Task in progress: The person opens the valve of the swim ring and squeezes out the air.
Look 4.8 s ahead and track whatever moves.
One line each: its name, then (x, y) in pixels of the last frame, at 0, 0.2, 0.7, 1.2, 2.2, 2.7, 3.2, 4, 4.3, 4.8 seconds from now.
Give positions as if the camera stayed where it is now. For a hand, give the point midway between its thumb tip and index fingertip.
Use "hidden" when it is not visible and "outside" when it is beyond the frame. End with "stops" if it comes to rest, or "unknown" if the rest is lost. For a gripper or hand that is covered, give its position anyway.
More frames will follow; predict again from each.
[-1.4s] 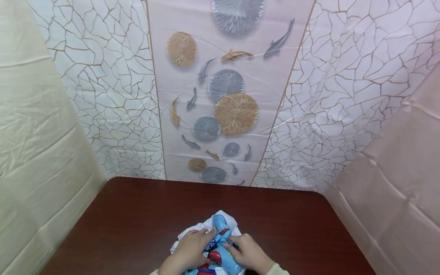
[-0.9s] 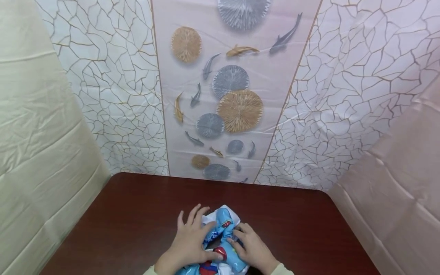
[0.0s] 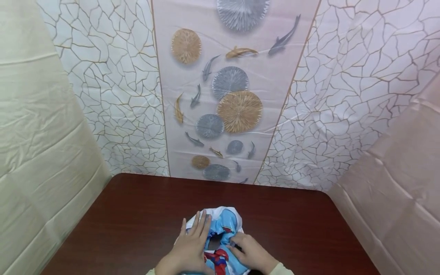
left hand: (219, 241) (225, 241) (232, 249) (232, 251) (230, 248) (231, 251) (228, 248) (230, 245) stops
right hand: (233, 247) (231, 251) (231, 256) (233, 255) (235, 244) (238, 246) stops

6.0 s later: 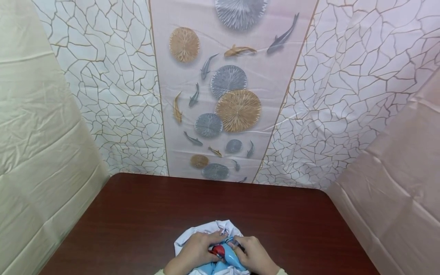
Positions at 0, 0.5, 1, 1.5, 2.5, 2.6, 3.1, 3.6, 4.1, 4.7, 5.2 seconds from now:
right hand: (238, 247) (237, 247) (237, 247) (237, 247) (239, 246) (239, 246) (237, 244) (240, 229) (240, 237) (241, 238) (255, 235)

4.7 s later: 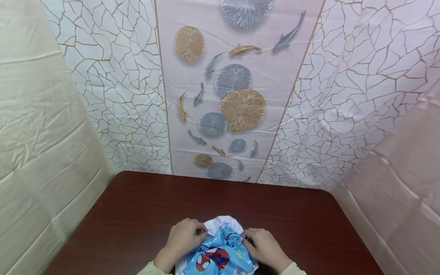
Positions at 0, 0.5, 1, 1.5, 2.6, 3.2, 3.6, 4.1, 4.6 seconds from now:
left hand: (212, 233) (197, 219) (202, 215) (205, 220) (197, 217) (201, 222) (200, 214) (186, 235) (182, 219)
right hand: (245, 238) (258, 235) (254, 230) (252, 237) (253, 230) (247, 231) (247, 234) (250, 246) (259, 230)

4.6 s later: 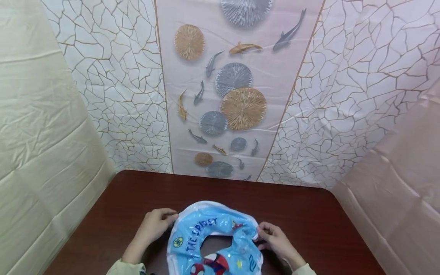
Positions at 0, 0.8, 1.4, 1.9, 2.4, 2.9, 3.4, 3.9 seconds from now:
blue Spider-Man inflatable swim ring: (214, 244) (215, 242) (216, 239) (216, 236) (216, 236) (217, 235) stops
left hand: (183, 217) (173, 223) (174, 234) (182, 242) (173, 235) (170, 237) (163, 230) (174, 243)
right hand: (259, 229) (269, 231) (264, 236) (264, 228) (270, 224) (272, 230) (280, 233) (273, 241)

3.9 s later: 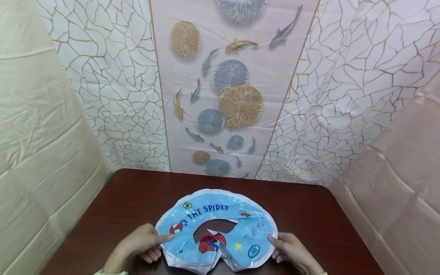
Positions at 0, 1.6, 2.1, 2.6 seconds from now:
left hand: (172, 241) (172, 260) unknown
right hand: (270, 238) (274, 263) unknown

